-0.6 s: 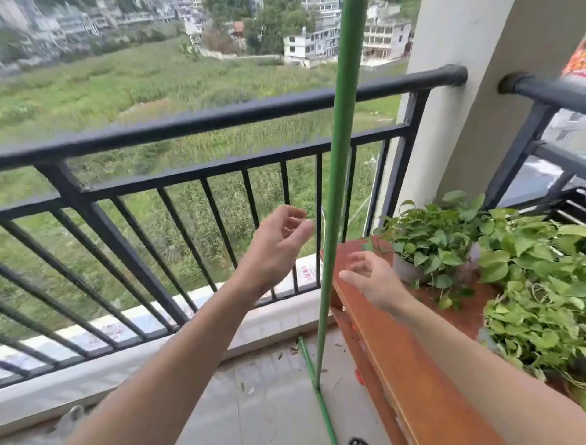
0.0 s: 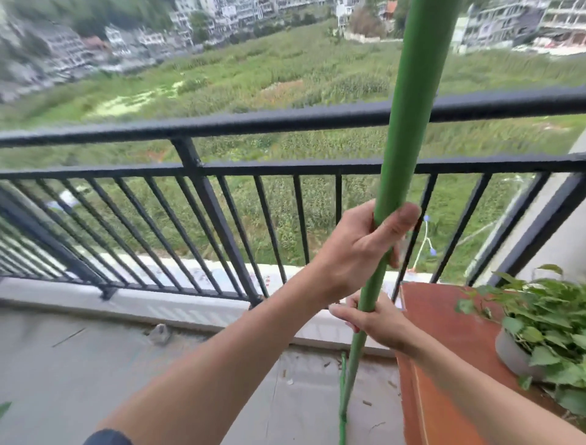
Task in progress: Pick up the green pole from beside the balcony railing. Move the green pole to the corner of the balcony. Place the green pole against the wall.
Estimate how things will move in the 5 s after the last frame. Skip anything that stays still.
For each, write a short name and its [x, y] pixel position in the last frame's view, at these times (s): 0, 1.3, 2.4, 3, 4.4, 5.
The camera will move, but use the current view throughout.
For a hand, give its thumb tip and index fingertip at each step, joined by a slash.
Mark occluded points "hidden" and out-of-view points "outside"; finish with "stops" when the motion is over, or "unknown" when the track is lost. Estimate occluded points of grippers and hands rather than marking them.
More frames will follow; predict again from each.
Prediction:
green pole rack with T-shaped feet: [392, 188] outside outside outside outside outside
left hand: [419, 208]/[406, 238] outside outside outside outside outside
right hand: [329, 308]/[357, 322] outside/[13, 346] outside outside/[6, 269] outside outside

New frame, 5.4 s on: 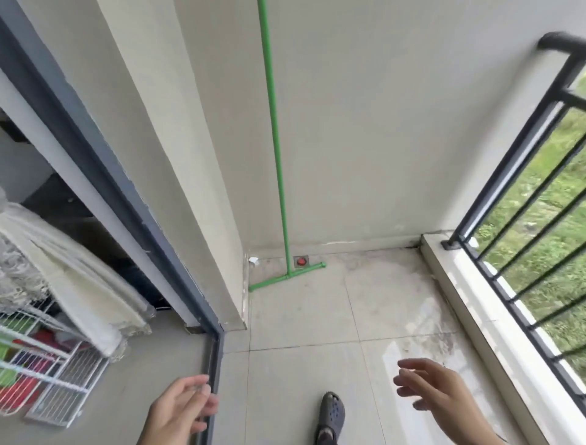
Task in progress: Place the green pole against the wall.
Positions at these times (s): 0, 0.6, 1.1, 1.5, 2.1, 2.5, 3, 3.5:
green pole rack with T-shaped feet: [277, 147] [277, 147] [277, 147] [282, 73] [371, 63] [427, 61] [470, 64] [472, 62]
left hand: [209, 389]/[212, 382] [242, 196]/[244, 194] [260, 73]/[264, 76] [279, 64]/[280, 73] [371, 46]/[368, 56] [428, 46]/[423, 57] [470, 48]/[464, 57] [470, 49]/[465, 57]
right hand: [402, 375]/[397, 371] [332, 196]/[329, 195] [275, 134]/[281, 133] [276, 126]/[282, 133] [354, 109]/[358, 117] [402, 108]/[405, 115] [439, 107]/[444, 112] [441, 107]/[445, 111]

